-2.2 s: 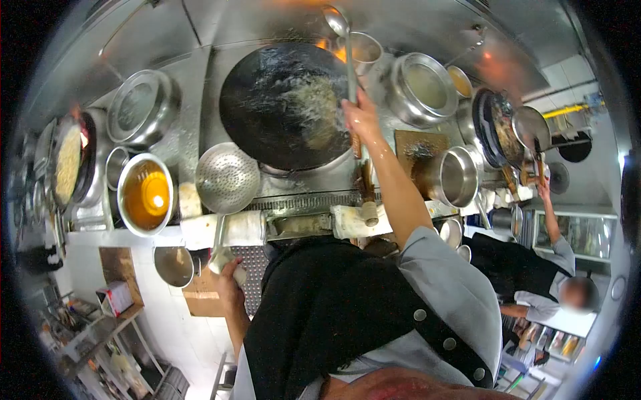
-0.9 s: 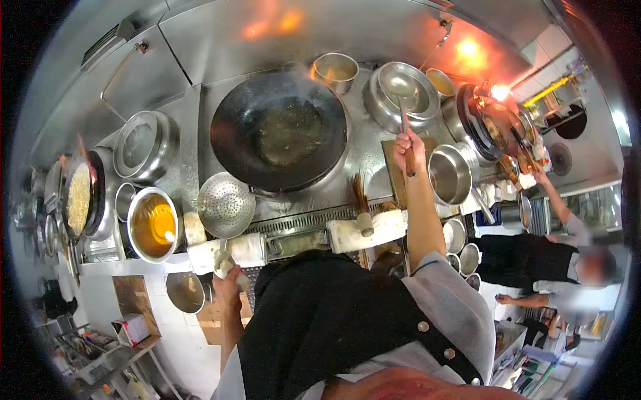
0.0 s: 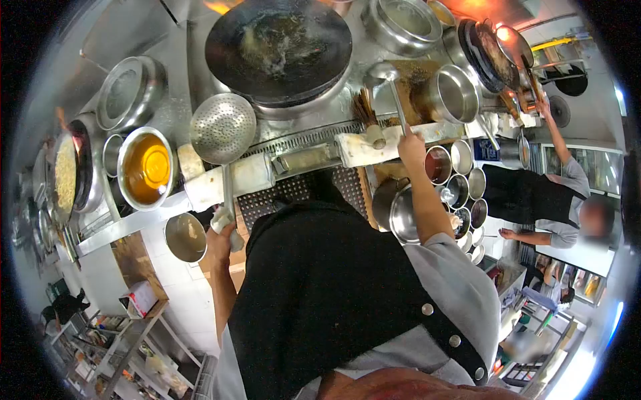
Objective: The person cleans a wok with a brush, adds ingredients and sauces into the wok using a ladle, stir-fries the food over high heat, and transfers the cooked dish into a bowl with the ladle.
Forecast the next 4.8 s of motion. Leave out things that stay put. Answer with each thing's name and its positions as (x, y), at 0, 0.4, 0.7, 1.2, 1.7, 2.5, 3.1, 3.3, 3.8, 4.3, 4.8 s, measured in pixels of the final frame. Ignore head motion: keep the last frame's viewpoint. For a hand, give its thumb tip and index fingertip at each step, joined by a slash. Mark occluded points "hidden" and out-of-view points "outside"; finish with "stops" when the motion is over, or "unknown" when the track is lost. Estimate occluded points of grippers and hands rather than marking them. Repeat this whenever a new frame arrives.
large black wok: (278, 50) (278, 50) (278, 50) (278, 50) (278, 50) (276, 47) (273, 46) (272, 45) (277, 43) (296, 43) (258, 42)
bamboo wok brush: (369, 120) (370, 102) (339, 55) (288, 78) (308, 62) (297, 51) (322, 56) (266, 8) (360, 30) (384, 89) (410, 154)
white cloth: (224, 224) (236, 183) (238, 193) (227, 231) (248, 136) (263, 103) (255, 101) (254, 101) (247, 99) (264, 106) (199, 96)
left hand: (232, 221)/(223, 212) (252, 190)/(237, 179) (251, 194)/(237, 190) (233, 222)/(226, 221) (243, 124)/(254, 121) (270, 93)/(259, 92) (260, 95)/(254, 94) (259, 94)/(256, 90) (252, 85)/(252, 88) (272, 100)/(268, 99) (208, 90)/(207, 89)
right hand: (400, 136)/(407, 121) (369, 126)/(378, 101) (354, 76)/(352, 56) (292, 79)/(293, 67) (316, 62)/(317, 54) (313, 50)/(311, 45) (346, 55)/(335, 48) (285, 16)/(283, 9) (383, 48)/(379, 39) (386, 119)/(400, 101) (408, 182)/(422, 169)

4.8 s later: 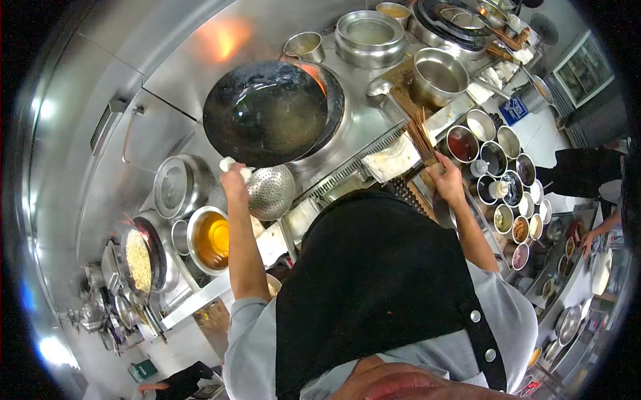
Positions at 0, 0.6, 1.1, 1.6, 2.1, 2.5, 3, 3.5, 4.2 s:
large black wok: (265, 113) (268, 102) (286, 93) (274, 123) (283, 104) (272, 108) stops
steel ladle with wooden handle: (399, 110) (399, 110) (399, 110) (399, 110) (404, 104) (342, 71) (127, 161) (218, 226) (219, 237)
bamboo wok brush: (424, 144) (408, 123) (277, 74) (372, 127) stops
white cloth: (235, 168) (231, 150) (251, 138) (248, 168) (306, 166) (333, 283) (324, 328) (311, 313) (317, 318)
steel swing faucet: (128, 133) (128, 133) (128, 133) (128, 133) (128, 133) (128, 133) (114, 150) (117, 161) (117, 161)
left hand: (240, 161)/(240, 161) (238, 148)/(234, 144) (267, 140)/(250, 136) (254, 160)/(250, 159) (302, 153)/(302, 158) (339, 281)/(334, 284) (326, 321)/(327, 325) (314, 310)/(310, 313) (320, 312)/(322, 315)
right hand: (429, 167)/(438, 150) (416, 144)/(422, 129) (284, 88)/(280, 90) (386, 132)/(386, 126) (419, 135)/(417, 126) (366, 110)/(365, 103) (138, 176)/(141, 172) (236, 233)/(226, 222) (234, 242)/(233, 241)

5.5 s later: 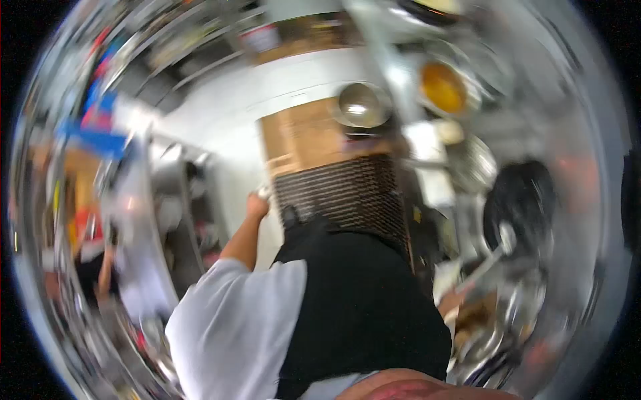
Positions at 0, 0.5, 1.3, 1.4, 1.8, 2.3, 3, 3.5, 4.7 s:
steel ladle with wooden handle: (485, 266) (501, 231) (352, 116) (353, 120) (359, 116) (361, 117) (371, 125) (357, 117) (519, 199)
white cloth: (263, 193) (132, 244) (105, 250) (113, 240) (186, 213) (221, 162) (271, 143) (210, 211) (493, 134)
small steel bowl: hidden (105, 233) (98, 224) (106, 216) (192, 183) (247, 148) (300, 144) (233, 194) (506, 156)
left hand: (266, 197)/(260, 192) (123, 237)/(130, 241) (105, 232)/(105, 236) (110, 228)/(112, 230) (189, 202)/(189, 203) (235, 163)/(229, 156) (282, 152)/(278, 140) (225, 209)/(217, 203) (498, 146)/(499, 136)
right hand: (458, 285)/(473, 282) (480, 208)/(472, 217) (342, 125)/(347, 130) (346, 125)/(348, 129) (353, 122)/(354, 126) (361, 127)/(361, 129) (369, 131)/(369, 138) (351, 125)/(353, 128) (511, 229)/(512, 214)

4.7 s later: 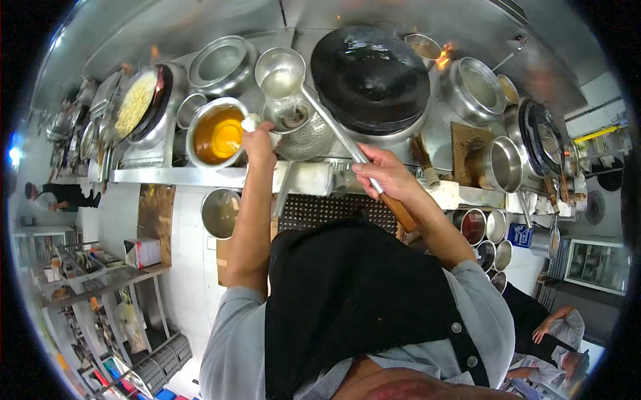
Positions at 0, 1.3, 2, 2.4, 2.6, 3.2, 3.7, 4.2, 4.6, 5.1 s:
steel ladle with wooden handle: (330, 125) (439, 117) (399, 166) (394, 149) (390, 156) (438, 197) (483, 304) (478, 298) (480, 299) (489, 300)
white cloth: (256, 126) (311, 57) (235, 336) outside outside (264, 313) (349, 259) (304, 231) (307, 248) (308, 260)
small steel bowl: (287, 110) (332, 68) (240, 317) outside outside hidden hidden hidden hidden hidden
left hand: (271, 122)/(263, 115) (322, 72)/(306, 59) (240, 332)/(232, 328) outside outside (270, 308)/(269, 305) (350, 268)/(348, 255) (310, 239)/(305, 238) (312, 257)/(305, 251) (312, 266)/(305, 262)
right hand: (355, 165)/(343, 146) (442, 141)/(437, 128) (400, 200)/(407, 177) (390, 179)/(396, 158) (374, 179)/(376, 162) (424, 237)/(429, 219) (463, 327)/(467, 319) (463, 315)/(462, 313) (465, 317)/(465, 313) (473, 318)/(473, 313)

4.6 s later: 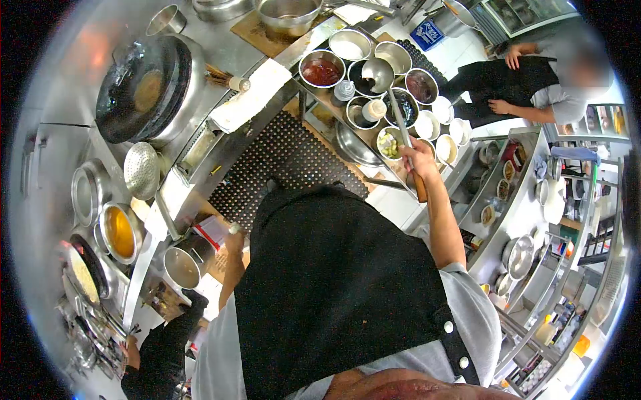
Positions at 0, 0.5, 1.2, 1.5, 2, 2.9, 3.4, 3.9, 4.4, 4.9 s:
steel ladle with wooden handle: (398, 115) (403, 106) (175, 72) (150, 92) (274, 68) (413, 156) (417, 142) (394, 142) (390, 144) (252, 63)
white cloth: (235, 229) (248, 235) (205, 218) (215, 243) (225, 234) (249, 215) (247, 196) (218, 152) (191, 148) (175, 147)
left hand: (245, 231)/(239, 232) (254, 236)/(249, 238) (210, 219)/(210, 221) (220, 239)/(220, 241) (226, 241)/(222, 242) (256, 219)/(250, 218) (254, 205)/(246, 199) (224, 163)/(215, 152) (199, 156)/(193, 146) (180, 152)/(175, 148)
right hand: (402, 146)/(400, 142) (407, 138)/(404, 134) (194, 93)/(196, 88) (158, 106)/(161, 100) (281, 106)/(280, 94) (408, 183)/(411, 168) (404, 172)/(405, 161) (382, 164)/(382, 165) (380, 162)/(379, 163) (253, 117)/(264, 91)

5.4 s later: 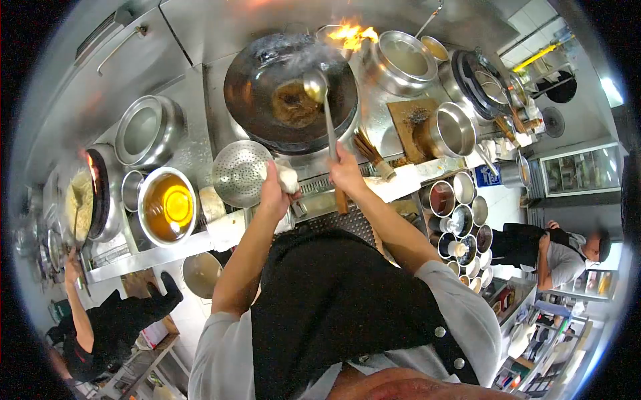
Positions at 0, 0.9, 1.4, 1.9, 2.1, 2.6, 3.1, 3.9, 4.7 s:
steel ladle with wooden handle: (330, 128) (386, 206) (432, 277) (457, 304) stops
white cloth: (284, 178) (378, 187) (432, 278) (451, 313) stops
small metal spoon: (475, 298) (475, 298) (476, 300) (481, 300) (479, 298) (481, 298) (477, 299) (494, 292) (491, 290)
left hand: (271, 159)/(291, 166) (389, 177)/(389, 176) (437, 283)/(430, 271) (454, 318)/(448, 310) stops
right hand: (325, 156)/(327, 142) (403, 236)/(389, 219) (474, 300)/(476, 300) (484, 305)/(481, 303) (482, 304)/(478, 302) (483, 306)/(480, 304) (481, 303)/(477, 301) (495, 297)/(492, 295) (493, 296)/(491, 293)

